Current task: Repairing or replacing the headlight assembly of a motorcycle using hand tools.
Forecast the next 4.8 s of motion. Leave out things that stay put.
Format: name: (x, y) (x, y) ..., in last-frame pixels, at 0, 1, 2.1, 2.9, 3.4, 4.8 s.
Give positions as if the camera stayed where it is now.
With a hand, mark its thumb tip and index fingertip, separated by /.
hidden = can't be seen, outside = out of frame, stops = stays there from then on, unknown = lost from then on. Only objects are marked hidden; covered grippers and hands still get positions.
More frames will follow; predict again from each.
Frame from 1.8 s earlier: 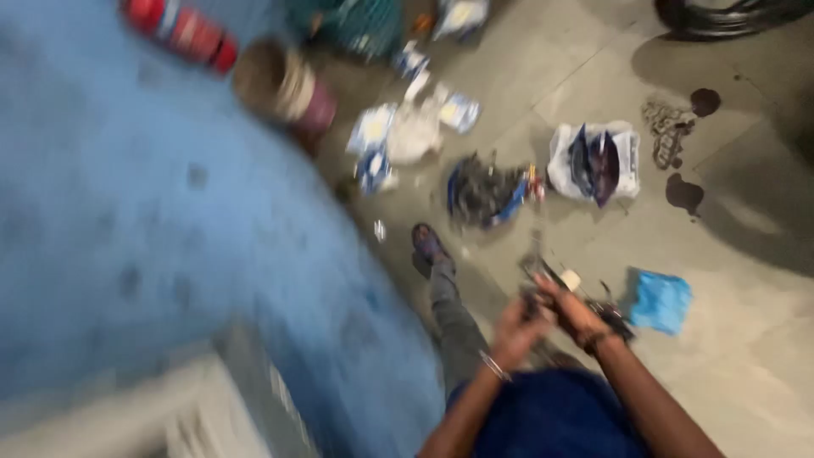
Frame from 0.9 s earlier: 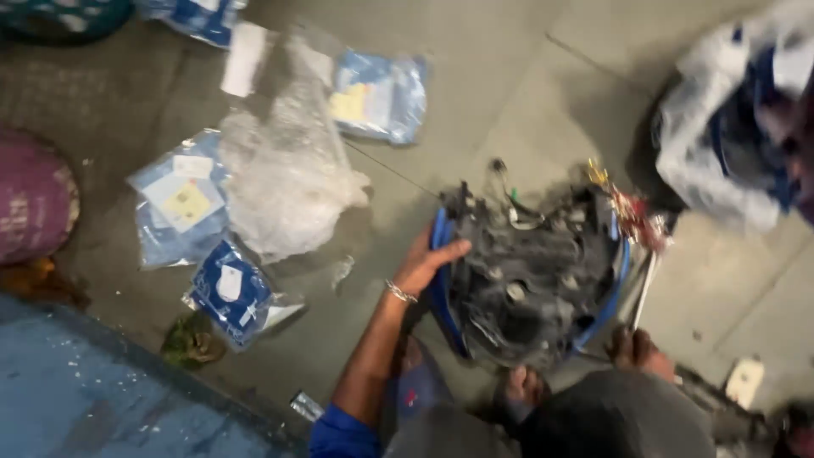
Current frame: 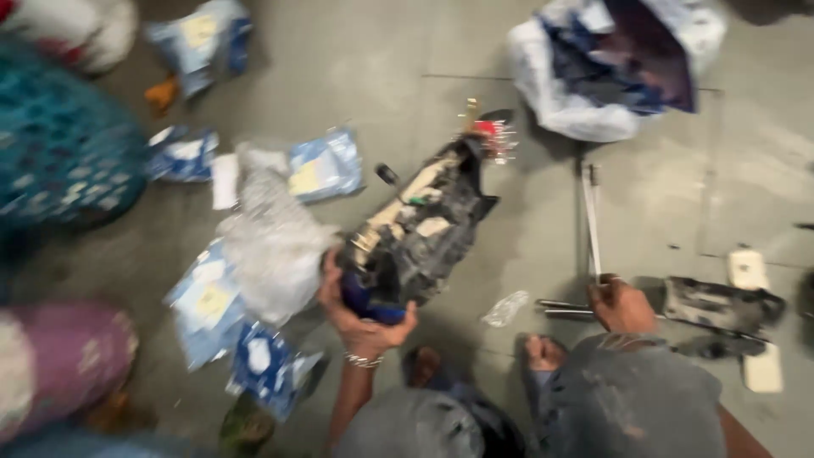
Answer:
black and blue motorcycle headlight assembly: (417, 229) (431, 216) (457, 229) (435, 212) (434, 204) (423, 205)
steel T-handle socket wrench: (595, 242) (581, 245) (638, 331) (549, 316) (534, 326) (509, 318)
long steel T-handle socket wrench: (589, 229) (549, 247) stops
left hand: (409, 300)/(336, 271) (418, 285)/(357, 260) (461, 316)/(412, 251) (403, 292)/(369, 234) (399, 292)/(368, 234) (403, 287)/(363, 230)
right hand: (592, 287)/(604, 280) (570, 289)/(588, 280) (661, 354)/(659, 365) (594, 346)/(579, 342) (575, 353)/(564, 358) (536, 357)/(531, 347)

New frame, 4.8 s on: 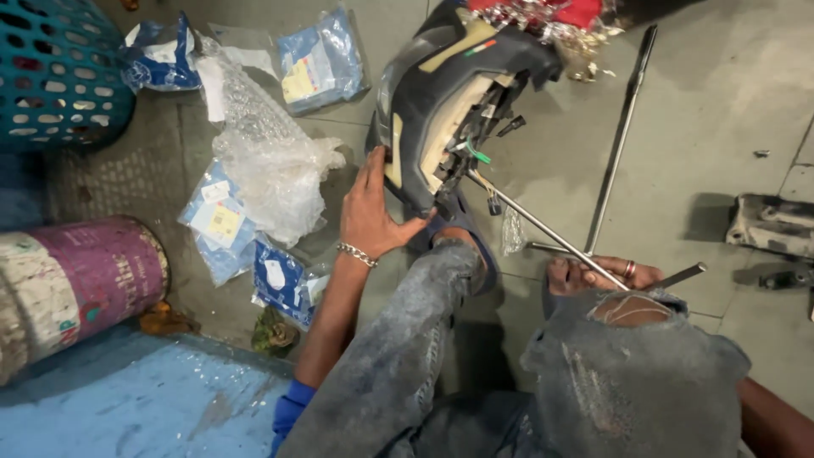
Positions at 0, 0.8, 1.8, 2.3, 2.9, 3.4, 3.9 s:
black and blue motorcycle headlight assembly: (452, 108) (460, 86) (453, 82) (461, 101) (461, 107) (486, 96) (462, 72)
steel T-handle socket wrench: (560, 239) (568, 216) (565, 210) (599, 232) (603, 228) (605, 226) (633, 227)
left hand: (430, 213)/(378, 147) (436, 192)/(384, 124) (439, 187)/(382, 127) (448, 194)/(391, 158) (462, 183)/(403, 160) (472, 167)/(406, 150) (443, 85)/(371, 57)
right hand: (590, 285)/(584, 272) (629, 257)/(607, 226) (609, 262)/(611, 234) (663, 295)/(670, 281) (638, 285)/(652, 285) (622, 271)/(664, 280) (676, 269)/(696, 259)

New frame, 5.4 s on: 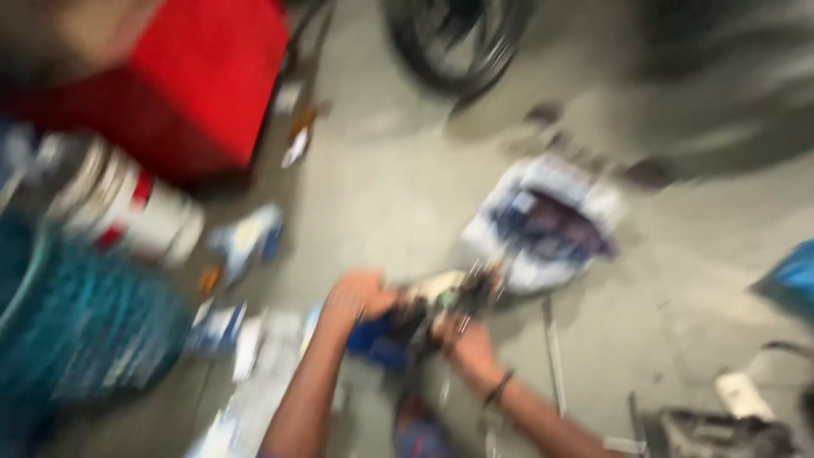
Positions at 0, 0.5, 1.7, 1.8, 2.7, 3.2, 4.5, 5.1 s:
black and blue motorcycle headlight assembly: (426, 316) (411, 316) (407, 278) (414, 272) (415, 335) (407, 327) (410, 320) (415, 312)
steel T-handle socket wrench: (598, 441) (598, 441) (598, 441) (598, 441) (590, 455) (582, 434) (505, 442) (500, 440)
left hand: (402, 294)/(377, 290) (384, 294)/(377, 278) (403, 260)/(397, 220) (413, 264)/(400, 218) (470, 295)/(450, 281) (439, 332)/(435, 273) (428, 380)/(421, 312) (431, 365)/(428, 307)
right hand: (438, 326)/(438, 330) (492, 422)/(486, 408) (448, 289)/(463, 288) (460, 295)/(471, 297) outside/(636, 455) outside outside outside

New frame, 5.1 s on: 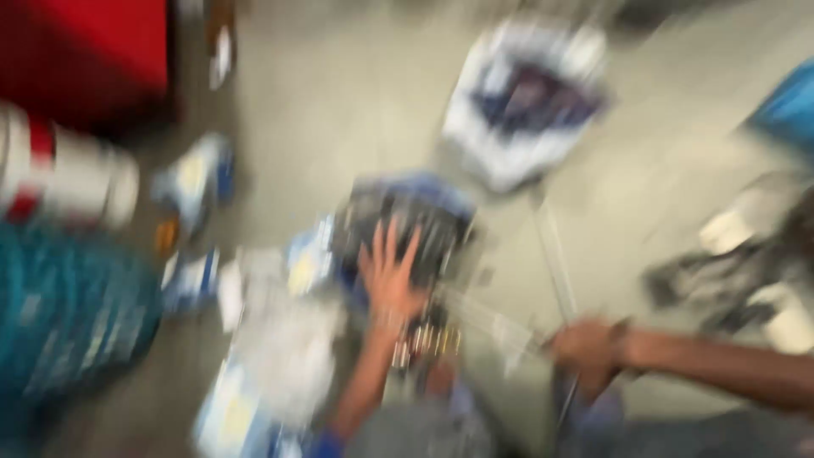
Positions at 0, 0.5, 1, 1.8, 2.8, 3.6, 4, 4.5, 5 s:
black and blue motorcycle headlight assembly: (404, 239) (416, 232) (425, 227) (420, 241) (418, 239) (418, 246) (420, 241) (416, 243) (405, 235)
steel T-handle socket wrench: (515, 333) hidden hidden (517, 329) (509, 336) (509, 340) (506, 337) (510, 334) (569, 318)

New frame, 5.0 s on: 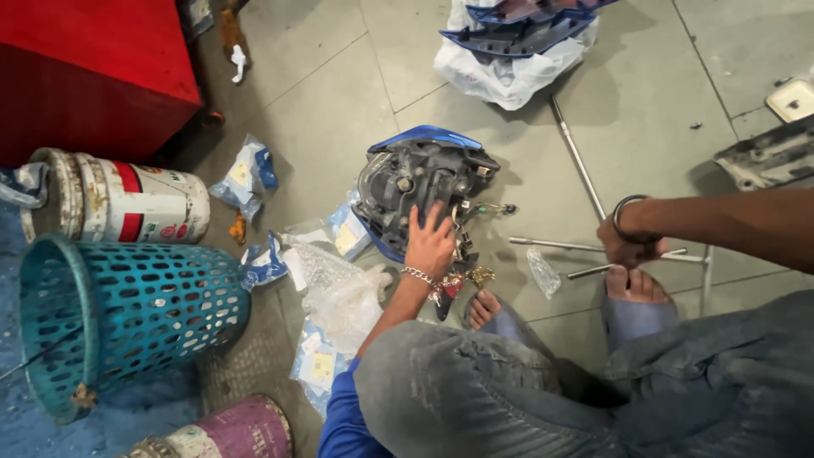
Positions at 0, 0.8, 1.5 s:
steel T-handle socket wrench: (608, 249) (648, 242) (573, 175)
left hand: (449, 241)/(452, 225) (532, 262)/(531, 239) (500, 211)/(495, 211)
right hand: (601, 269)/(621, 260) (625, 249)/(670, 247) (598, 212)/(602, 198)

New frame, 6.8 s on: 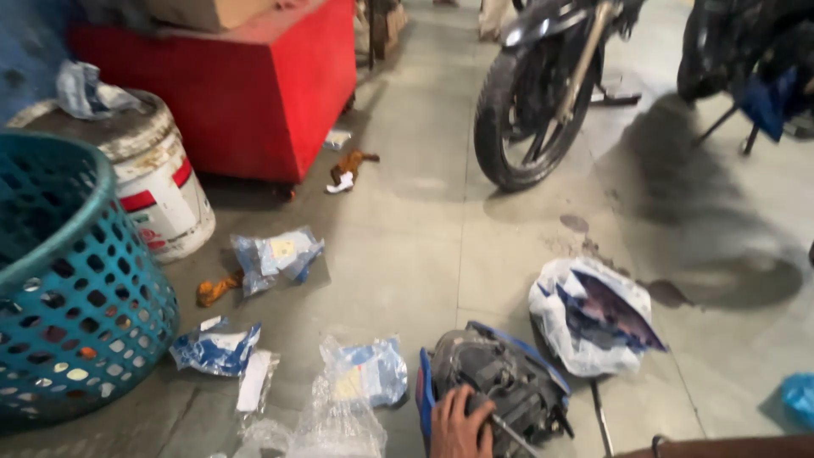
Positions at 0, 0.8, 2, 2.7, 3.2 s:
steel T-handle socket wrench: (519, 439) outside outside outside outside
left hand: (487, 432)/(490, 409) (483, 410)/(487, 393) (521, 406)/(494, 357) (521, 401)/(489, 360) (507, 414)/(477, 352)

